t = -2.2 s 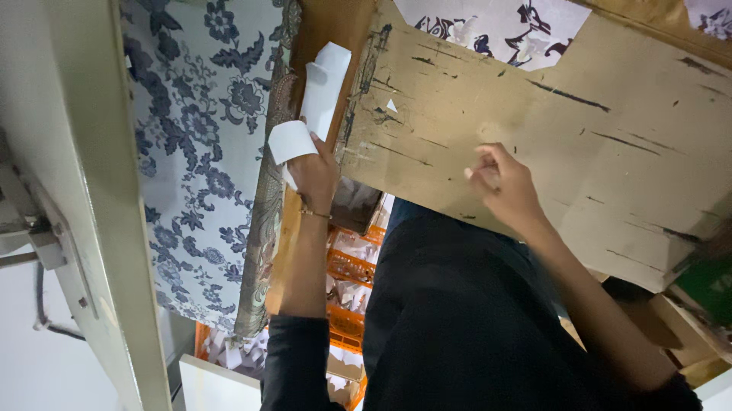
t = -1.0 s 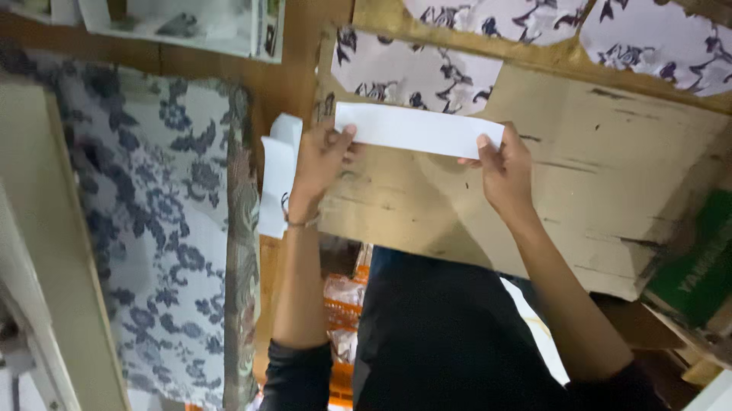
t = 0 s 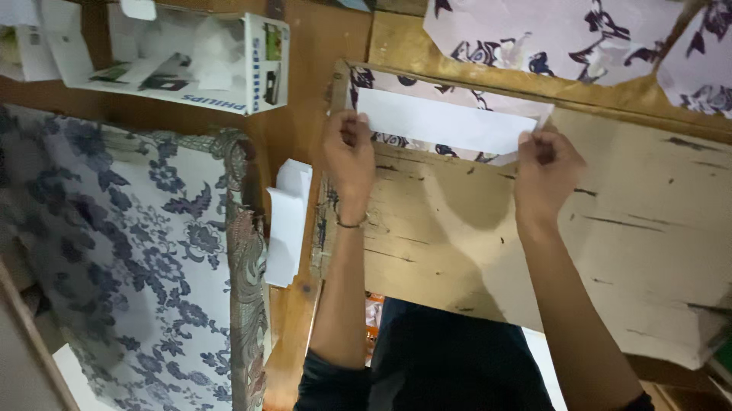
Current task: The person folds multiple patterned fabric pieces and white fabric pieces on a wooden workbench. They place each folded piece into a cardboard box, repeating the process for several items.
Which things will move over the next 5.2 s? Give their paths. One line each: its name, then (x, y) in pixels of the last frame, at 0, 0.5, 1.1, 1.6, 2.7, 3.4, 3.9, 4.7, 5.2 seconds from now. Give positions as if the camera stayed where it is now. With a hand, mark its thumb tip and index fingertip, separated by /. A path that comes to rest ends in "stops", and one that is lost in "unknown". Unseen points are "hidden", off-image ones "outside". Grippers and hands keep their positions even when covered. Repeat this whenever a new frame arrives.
white fabric strip: (444, 122) (442, 122) (435, 117) (453, 136) stops
pink floral fabric piece: (549, 37) (549, 37) (549, 37) (549, 37) (618, 48) (432, 204) (443, 179) (447, 184) (440, 161)
left hand: (363, 116)/(360, 118) (361, 117)/(357, 120) (356, 109)/(351, 113) (346, 120)/(339, 124) (648, 45)/outside (357, 191)/(347, 176) (362, 173)/(357, 166) (364, 181)/(347, 171) (317, 221)/(276, 209)
right hand: (525, 136)/(526, 141) (521, 135)/(525, 143) (516, 136)/(520, 143) (473, 45)/(485, 6) (617, 74)/(627, 48) (503, 234)/(499, 224) (510, 206)/(512, 209) (519, 204)/(525, 208) (546, 209)/(559, 204)

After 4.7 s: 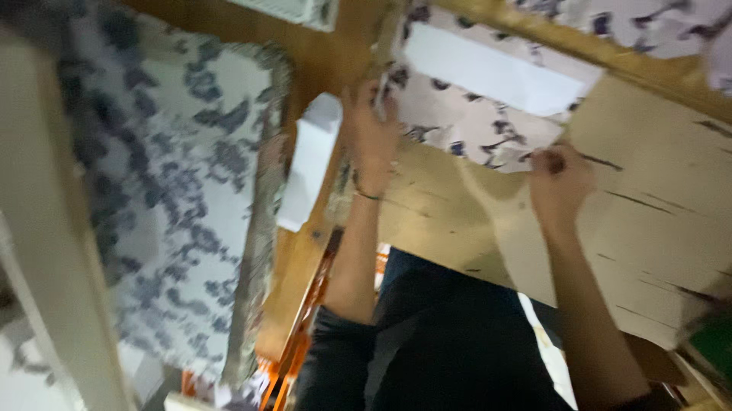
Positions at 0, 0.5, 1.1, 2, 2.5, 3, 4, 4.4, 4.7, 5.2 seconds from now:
white fabric strip: (307, 174) (308, 147) (308, 148) (475, 132) (465, 110) (467, 112) (454, 109) stops
pink floral fabric piece: (469, 123) (465, 91) stops
pink floral fabric piece: (618, 23) (618, 23) (618, 23) (618, 23) (618, 23) (618, 23) (618, 23) (618, 23) outside outside
left hand: (387, 100)/(372, 86) (330, 142)/(289, 121) (316, 153)/(300, 135) (405, 122)/(407, 117) (396, 92)/(392, 96) (395, 94)/(391, 96) (383, 92)/(374, 94) (377, 97)/(364, 88) (394, 111)/(378, 101) (527, 68)/(494, 12)
right hand: (539, 152)/(544, 157) (565, 159)/(580, 154) (545, 166)/(555, 156) (536, 157)/(538, 158) (523, 137)/(526, 146) (529, 140)/(534, 148) (520, 136)/(524, 148) (561, 4)/outside outside outside

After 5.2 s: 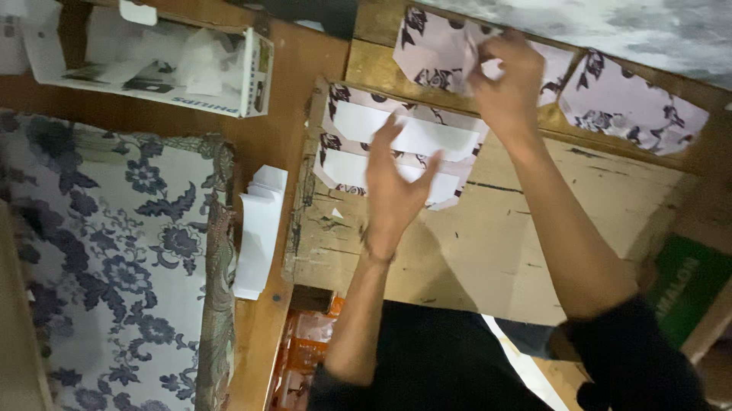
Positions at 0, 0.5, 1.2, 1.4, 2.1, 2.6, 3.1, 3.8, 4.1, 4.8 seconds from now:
white fabric strip: (256, 245) (256, 245) (256, 245) (256, 245) (256, 245) (273, 238) (273, 247) (276, 275) (379, 320) (402, 232)
pink floral fabric piece: (498, 65) (523, 246) (392, 228) (391, 228) (396, 229) (397, 210) stops
left hand: (438, 156)/(399, 121) (502, 270)/(499, 235) (330, 224)/(322, 217) (330, 222)/(318, 216) (325, 228)/(306, 224) (290, 234)/(253, 228) (292, 242)/(268, 240) (291, 279)/(281, 283) (379, 327)/(374, 309) (348, 234)/(341, 222)
right hand: (474, 70)/(473, 58) (505, 261)/(497, 223) (447, 238)/(448, 233) (449, 236)/(453, 238) (461, 236)/(470, 235) (477, 240)/(484, 238) (477, 240)/(483, 236) (428, 272)/(432, 253) (401, 320)/(396, 305) (456, 248)/(460, 252)

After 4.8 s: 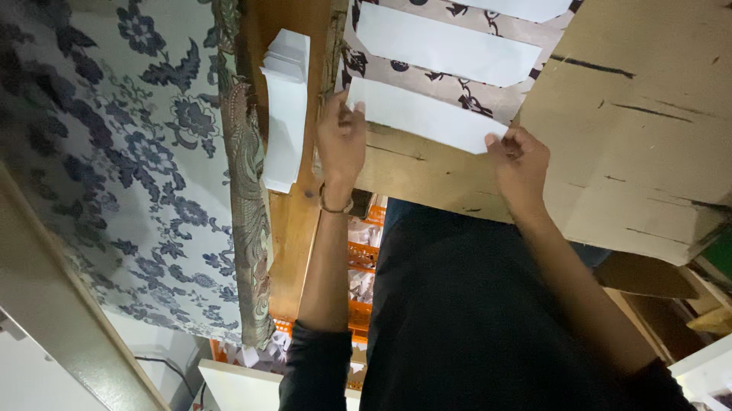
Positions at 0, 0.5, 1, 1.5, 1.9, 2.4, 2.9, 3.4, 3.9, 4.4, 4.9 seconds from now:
white fabric strip: (427, 115) (425, 105) (426, 106) (422, 105) (419, 105) (419, 103) (408, 98) stops
pink floral fabric piece: hidden hidden hidden hidden outside outside outside outside outside outside (455, 135)
left hand: (363, 106)/(355, 91) (349, 100)/(339, 90) (348, 99)/(336, 90) (345, 97)/(332, 90) (342, 100)/(330, 90) (343, 99)/(330, 89) (341, 80)/(328, 69) (410, 26)/(398, 8) (434, 22)/(424, 4) outside (435, 143)/(432, 142)
right hand: (489, 137)/(492, 143) (490, 125)/(495, 134) (491, 123)/(496, 129) (485, 126)/(489, 133) (483, 127)/(489, 137) (490, 125)/(495, 133) outside outside outside outside (519, 192)/(516, 185)

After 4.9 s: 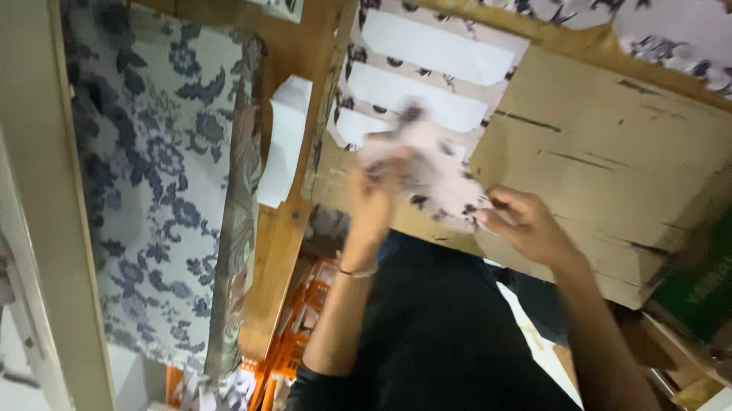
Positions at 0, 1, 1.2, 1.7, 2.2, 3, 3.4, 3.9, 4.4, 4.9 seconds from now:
white fabric strip: (284, 152) (284, 152) (284, 152) (284, 152) (269, 144) (332, 199) (394, 194) (404, 162) stops
pink floral fabric piece: (429, 169) (385, 194) (387, 195) (385, 194) (401, 136) stops
left hand: (401, 163)/(399, 163) (326, 193)/(315, 187) (326, 192)/(316, 188) (318, 197)/(302, 188) (270, 144)/(229, 124) (313, 211)/(311, 189) (338, 207)/(342, 191) (343, 152)/(334, 144) stops
right hand: (477, 212)/(476, 206) (442, 213)/(453, 199) (440, 212)/(452, 198) (439, 212)/(451, 199) (442, 213)/(452, 200) (352, 227)/(356, 192) (424, 199)/(423, 195) (448, 185)/(449, 188) (454, 182)/(456, 187) (452, 183)/(455, 190)

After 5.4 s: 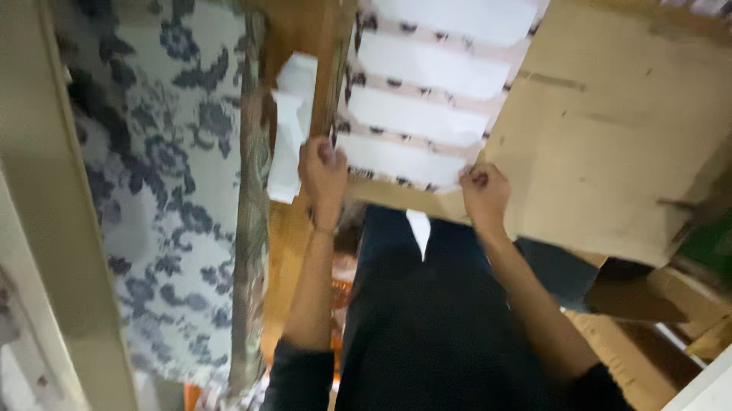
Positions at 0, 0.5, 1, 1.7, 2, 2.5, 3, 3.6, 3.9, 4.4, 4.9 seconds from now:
white fabric strip: (287, 145) (287, 145) (287, 145) (287, 145) (287, 145) (287, 145) (287, 145) (287, 145) (280, 126) stops
pink floral fabric piece: outside outside outside (549, 81) (561, 82) (589, 47) (605, 41) (626, 52) stops
left hand: (339, 151)/(327, 145) (362, 140)/(352, 132) (386, 93)/(371, 81) outside (587, 5)/(574, 11) outside outside (400, 85)/(375, 78) (316, 108)/(266, 96) (321, 107)/(259, 81) (315, 117)/(267, 88)
right hand: (466, 170)/(476, 174) outside outside outside (721, 49)/(714, 49) outside outside (699, 117)/outside (664, 145)/(702, 125) (647, 156)/(688, 131) (685, 150)/(727, 126)

